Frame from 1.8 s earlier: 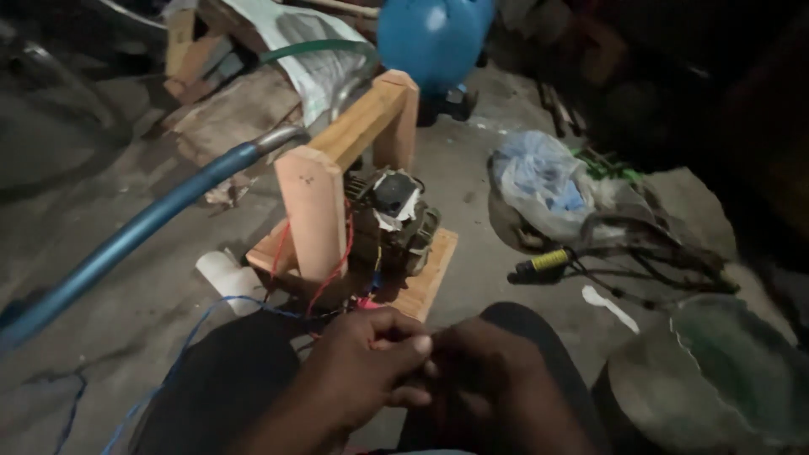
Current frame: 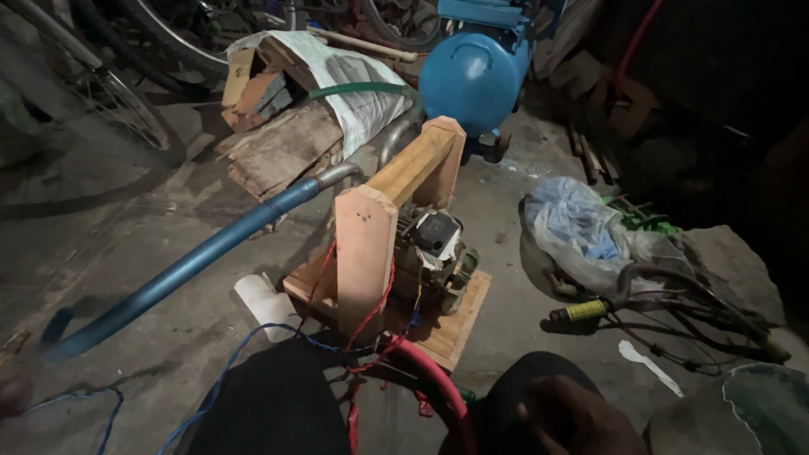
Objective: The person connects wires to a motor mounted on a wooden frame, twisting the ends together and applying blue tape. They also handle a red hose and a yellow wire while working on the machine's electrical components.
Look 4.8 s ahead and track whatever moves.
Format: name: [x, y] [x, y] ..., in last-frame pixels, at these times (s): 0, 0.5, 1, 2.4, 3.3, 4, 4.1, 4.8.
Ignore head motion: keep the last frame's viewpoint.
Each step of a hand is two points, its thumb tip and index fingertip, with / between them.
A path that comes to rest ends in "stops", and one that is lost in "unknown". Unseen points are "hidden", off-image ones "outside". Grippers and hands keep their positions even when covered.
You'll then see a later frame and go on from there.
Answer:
red twisted wire: [377, 358] [377, 358] [404, 345] [418, 338] [412, 343] [409, 310] [415, 312] [409, 333]
left hand: [90, 360]/[76, 384] [190, 348]/[179, 349] [426, 330]/[415, 324] [420, 329]/[420, 319] [420, 320]/[424, 324] [415, 325]/[417, 311] [416, 324]/[416, 310] [406, 326]/[413, 328]
right hand: [519, 414]/[528, 389] [519, 411]/[532, 389] [529, 418]/[540, 394] [443, 307]/[436, 310] [431, 321]/[428, 313] [438, 300]/[439, 311] [445, 287]/[444, 306] [444, 331]/[441, 329]

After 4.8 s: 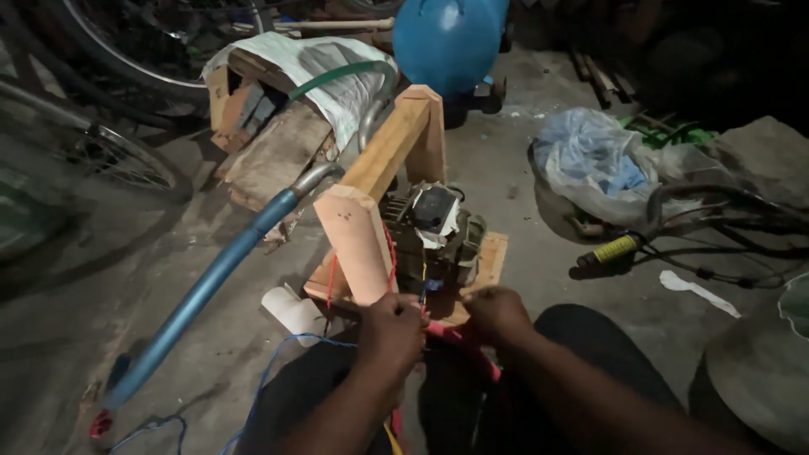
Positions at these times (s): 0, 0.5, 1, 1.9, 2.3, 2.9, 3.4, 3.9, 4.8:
red twisted wire: [422, 313] [428, 310] [435, 315] [436, 311] [431, 317] [436, 321] [436, 316] stops
left hand: [417, 307]/[425, 307] [422, 302]/[430, 303] [433, 325]/[439, 316] [441, 330]/[424, 330] [425, 329]/[414, 325] [435, 325]/[427, 323] [427, 330]/[434, 310] [434, 326]/[434, 317] [438, 327]/[436, 319]
right hand: [466, 302]/[463, 301] [426, 299]/[422, 303] [451, 293]/[444, 309] [447, 309]/[448, 284] [443, 316]/[450, 283] [444, 317]/[461, 274] [442, 315]/[462, 290] [468, 305]/[485, 290] [452, 309]/[473, 282]

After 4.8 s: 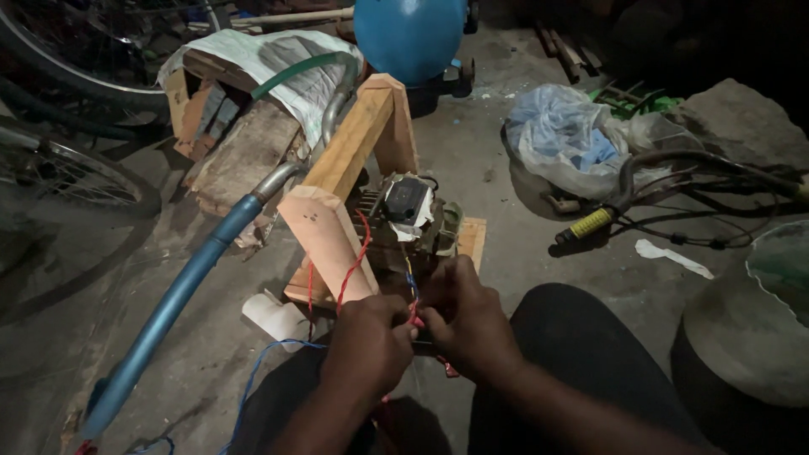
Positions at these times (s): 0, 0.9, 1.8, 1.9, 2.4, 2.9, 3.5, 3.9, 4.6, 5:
red twisted wire: [413, 316] [407, 297] [415, 302] [413, 302] [412, 309] [411, 314] [410, 303] [394, 299] [385, 323] [397, 317]
yellow motor lead with blue tape: [411, 279] [411, 267] [423, 269] [419, 269] [415, 273] [413, 275] [412, 271] [401, 270] stops
green-handled cutting tool: hidden hidden hidden hidden hidden hidden hidden [491, 345] [443, 353] [448, 331]
left hand: [411, 327]/[409, 318] [402, 313]/[392, 310] [406, 309]/[414, 311] [404, 310]/[412, 315] [403, 304]/[407, 327] [406, 300]/[403, 308] [406, 316]/[404, 309] [393, 311]/[392, 312] [384, 301]/[399, 301] [394, 303]/[410, 301]
right hand: [424, 307]/[443, 277] [447, 273]/[453, 264] [423, 297]/[431, 275] [424, 296]/[432, 276] [419, 309]/[427, 291] [419, 316]/[420, 297] [449, 279]/[444, 294] [481, 290]/[482, 292] [450, 373]/[468, 349] [468, 353]/[466, 340]

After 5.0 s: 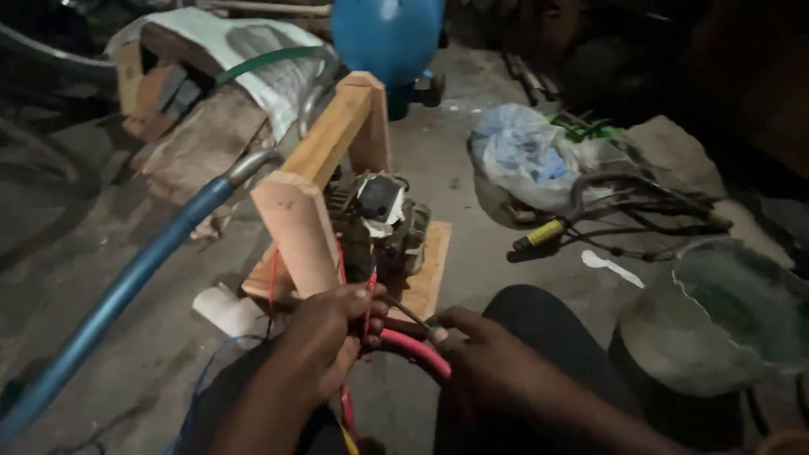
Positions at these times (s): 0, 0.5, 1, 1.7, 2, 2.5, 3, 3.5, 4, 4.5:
red twisted wire: [369, 310] [372, 304] [369, 306] [365, 306] [372, 303] [379, 296] [368, 302] [374, 301] [365, 310] [354, 304]
green-handled cutting tool: [420, 324] [410, 309] [410, 317] [411, 328] [409, 319] [418, 308] [411, 308] [407, 314] [401, 321] [383, 313]
left hand: [367, 296]/[383, 295] [370, 315]/[381, 301] [366, 317]/[382, 301] [365, 322]/[380, 313] [374, 318]/[390, 313] [375, 302]/[386, 315] [360, 293]/[377, 297] [364, 306]/[386, 300] [368, 318]/[375, 311] [355, 314]/[366, 313]
right hand: [437, 346]/[435, 334] [424, 320]/[415, 305] [412, 340]/[403, 317] [416, 350]/[399, 334] [395, 339]/[387, 307] [428, 326]/[413, 299] [421, 334]/[405, 311] [423, 344]/[404, 323] [408, 348]/[391, 329] [394, 330]/[380, 321]

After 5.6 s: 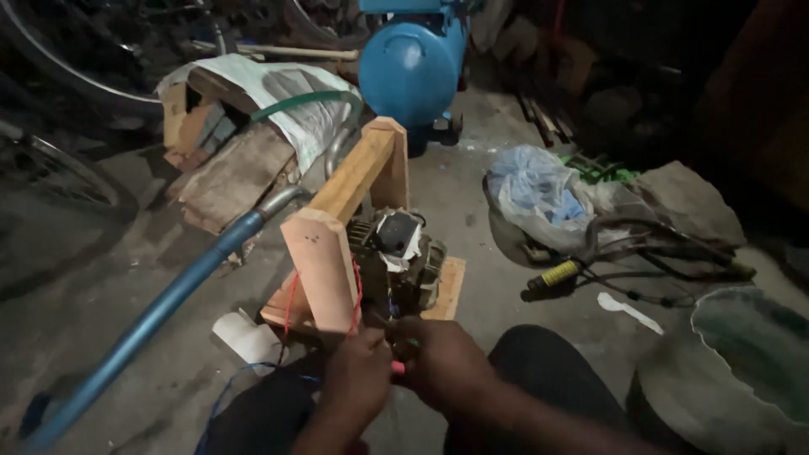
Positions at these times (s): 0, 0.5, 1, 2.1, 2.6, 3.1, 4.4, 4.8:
green-handled cutting tool: [402, 344] [413, 371] [418, 344] hidden outside hidden hidden hidden
left hand: [386, 345]/[388, 348] [371, 337]/[379, 334] [377, 342]/[385, 336] [385, 339]/[391, 344] [402, 327]/[397, 334] [394, 326]/[392, 326] [375, 291]/[395, 307] [382, 309]/[393, 305]
right hand: [394, 367]/[396, 340] [427, 389]/[415, 376] [430, 364]/[422, 340] [402, 325]/[397, 327] [406, 328]/[401, 324] [401, 323]/[404, 330] [402, 312]/[401, 319] [407, 307]/[401, 313]

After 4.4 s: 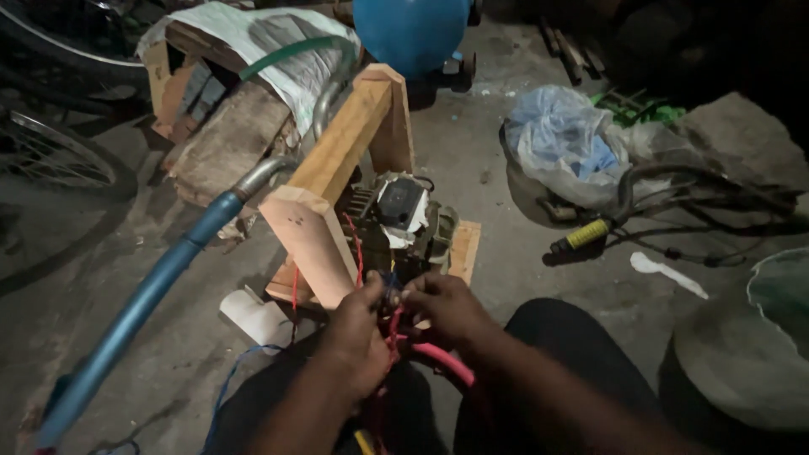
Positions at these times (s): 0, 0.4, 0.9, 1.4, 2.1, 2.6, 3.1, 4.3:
left hand: [376, 272]/[397, 288] [384, 290]/[396, 284] [398, 291]/[403, 298] [410, 289]/[411, 299] [389, 313]/[392, 303] [388, 309]/[390, 306] [388, 310]/[389, 307] [409, 310]/[397, 305]
right hand: [408, 290]/[408, 297] [412, 286]/[407, 291] [411, 289]/[409, 288] [412, 283]/[403, 256] [396, 275]/[399, 292] [391, 270]/[388, 278] [405, 267]/[402, 278] [424, 243]/[419, 219]

